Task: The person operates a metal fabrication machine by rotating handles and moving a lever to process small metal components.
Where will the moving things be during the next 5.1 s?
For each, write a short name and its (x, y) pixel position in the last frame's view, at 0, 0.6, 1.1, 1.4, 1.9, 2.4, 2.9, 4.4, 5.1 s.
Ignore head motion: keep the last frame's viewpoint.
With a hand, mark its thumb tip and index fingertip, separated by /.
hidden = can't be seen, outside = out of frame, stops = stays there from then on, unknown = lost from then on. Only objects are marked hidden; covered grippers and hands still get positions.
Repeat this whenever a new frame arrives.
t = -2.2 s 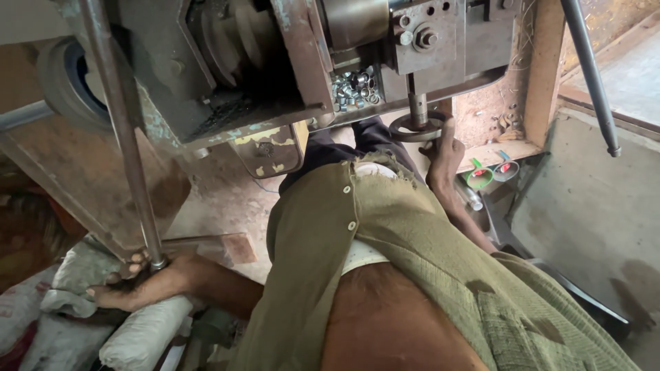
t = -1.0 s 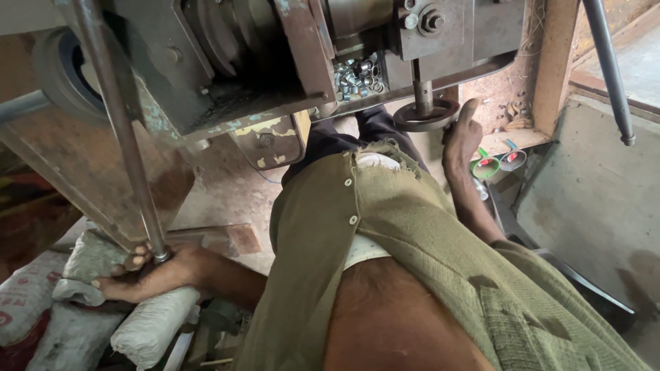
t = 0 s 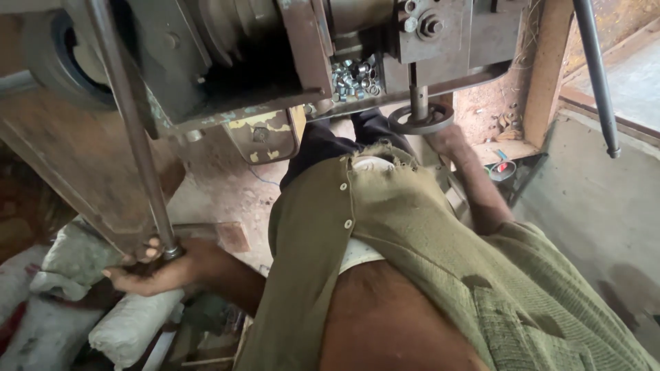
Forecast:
long steel lever: (135, 125) (118, 122) (118, 122) (119, 125) (121, 127) (129, 125) (115, 125) (122, 127) (122, 128)
left hand: (131, 255)/(115, 261) (84, 276)/(99, 258) (83, 276)/(96, 258) (83, 276)/(108, 262) (97, 271)/(102, 263) (121, 257)/(93, 262) (80, 272)/(101, 257) (88, 273)/(116, 258) (82, 271)/(112, 259)
right hand: (419, 125)/(417, 114) (401, 129)/(400, 121) (474, 106)/(439, 124) (474, 105)/(442, 129) (428, 121)/(419, 125) (416, 119)/(410, 111) (412, 120)/(409, 114) (424, 131)/(418, 138) (432, 125)/(425, 119)

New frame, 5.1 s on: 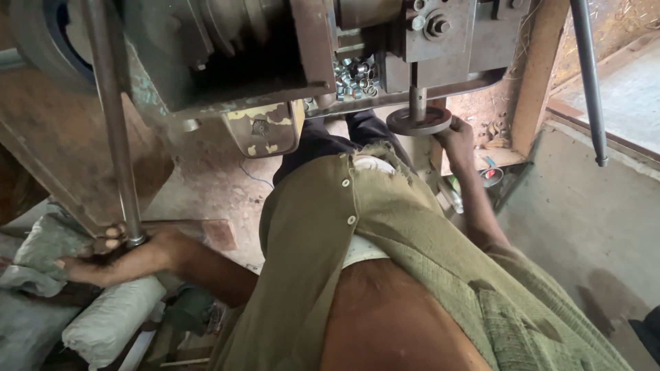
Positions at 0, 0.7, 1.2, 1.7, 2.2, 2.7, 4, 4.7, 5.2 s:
left hand: (63, 265)/(95, 253) (60, 265)/(95, 254) (69, 271)/(101, 253) (95, 264)/(62, 257) (59, 262)/(94, 252) (59, 264)/(94, 255) (79, 266)/(93, 248) (61, 268)/(85, 251) (60, 267)/(89, 250)
right hand: (426, 131)/(419, 125) (467, 114)/(430, 119) (390, 129)/(394, 124) (389, 133)/(390, 132) (412, 138)/(412, 127) (447, 120)/(420, 124) (388, 136)/(391, 138) (406, 127)/(403, 121) (461, 115)/(424, 121)

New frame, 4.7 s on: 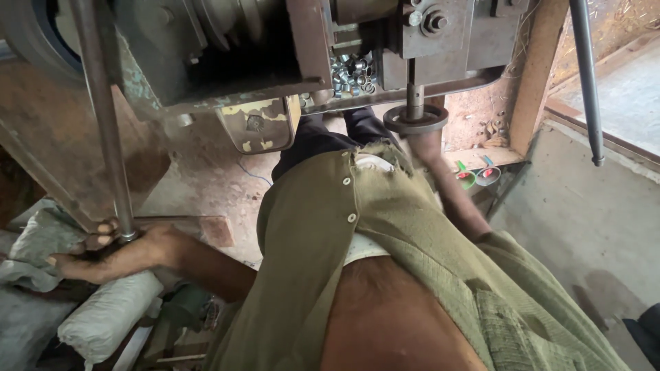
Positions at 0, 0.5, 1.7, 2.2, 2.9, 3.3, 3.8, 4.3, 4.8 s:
left hand: (61, 263)/(85, 246) (60, 262)/(89, 246) (82, 253)/(83, 247) (54, 261)/(91, 250) (55, 264)/(87, 249) (60, 265)/(86, 248) (71, 266)/(85, 241) (71, 255)/(66, 251) (52, 262)/(87, 251)
right hand: (407, 124)/(404, 117) (463, 111)/(426, 118) (409, 136)/(403, 136) (415, 134)/(406, 131) (462, 111)/(427, 122) (464, 107)/(428, 124) (428, 127)/(418, 130) (403, 119)/(397, 117) (395, 120)/(397, 119)

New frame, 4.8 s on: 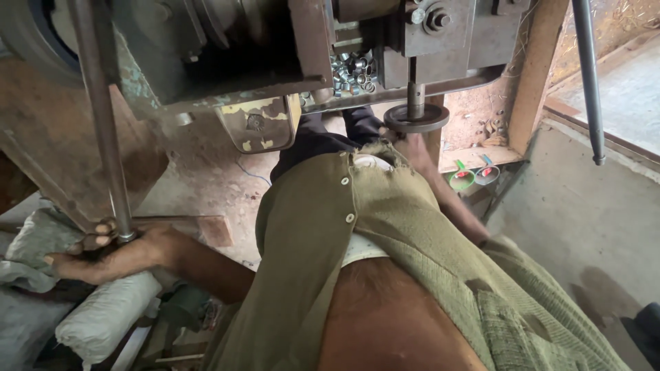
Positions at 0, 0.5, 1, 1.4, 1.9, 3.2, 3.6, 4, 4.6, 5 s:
long steel lever: (102, 112) (101, 112) (109, 113) (108, 115) (113, 112) (105, 116) (114, 115) (115, 117) (110, 114) (109, 114)
left hand: (52, 262)/(87, 250) (58, 261)/(83, 246) (64, 262)/(87, 245) (66, 262)/(87, 244) (63, 259)/(93, 244) (60, 264)/(91, 249) (64, 261)/(93, 246) (106, 246)/(70, 250) (64, 263)/(88, 245) (61, 263)/(93, 246)
right hand: (396, 120)/(397, 119) (469, 108)/(431, 108) (416, 123)/(406, 126) (427, 132)/(417, 135) (396, 128)/(395, 121) (473, 106)/(438, 132) (381, 124)/(385, 124) (390, 132)/(395, 127) (425, 127)/(420, 116) (448, 115)/(423, 120)

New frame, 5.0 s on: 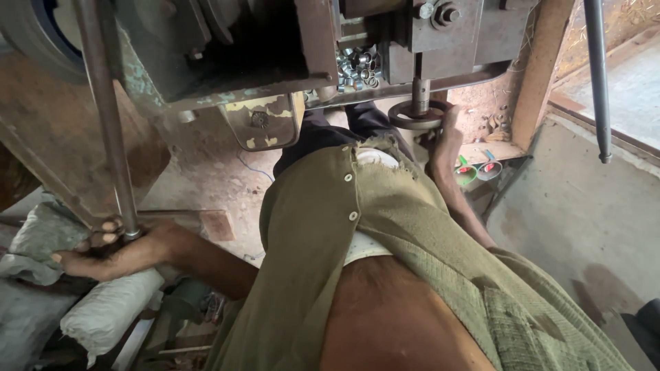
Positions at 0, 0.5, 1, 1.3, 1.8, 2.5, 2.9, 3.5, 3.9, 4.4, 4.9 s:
left hand: (61, 262)/(93, 245) (62, 261)/(92, 245) (118, 218)/(75, 253) (100, 256)/(68, 241) (102, 235)/(58, 256) (67, 265)/(79, 242) (57, 261)/(90, 246) (62, 257)/(85, 245) (104, 245)/(81, 244) (53, 259)/(92, 248) (59, 259)/(92, 247)
right hand: (452, 112)/(426, 117) (477, 104)/(433, 114) (399, 120)/(395, 123) (432, 134)/(422, 136) (402, 125)/(397, 117) (460, 112)/(432, 107) (476, 104)/(432, 119) (431, 125)/(424, 127) (415, 118)/(407, 113) (412, 119)/(409, 111) (470, 109)/(432, 112)

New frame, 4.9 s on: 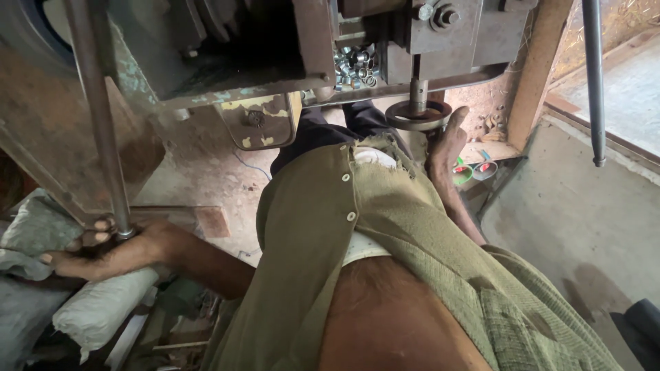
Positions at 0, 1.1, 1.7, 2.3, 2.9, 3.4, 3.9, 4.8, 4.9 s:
left hand: (53, 259)/(86, 246) (61, 261)/(79, 244) (57, 261)/(82, 243) (64, 269)/(78, 240) (69, 269)/(61, 238) (78, 256)/(56, 259) (55, 257)/(89, 245) stops
right hand: (468, 109)/(430, 112) (410, 132)/(405, 134) (420, 134)/(414, 125) (464, 112)/(431, 110) (398, 129)/(399, 123) (397, 136)/(395, 134) (408, 134)/(409, 115) (475, 110)/(434, 116) (474, 108)/(435, 120)

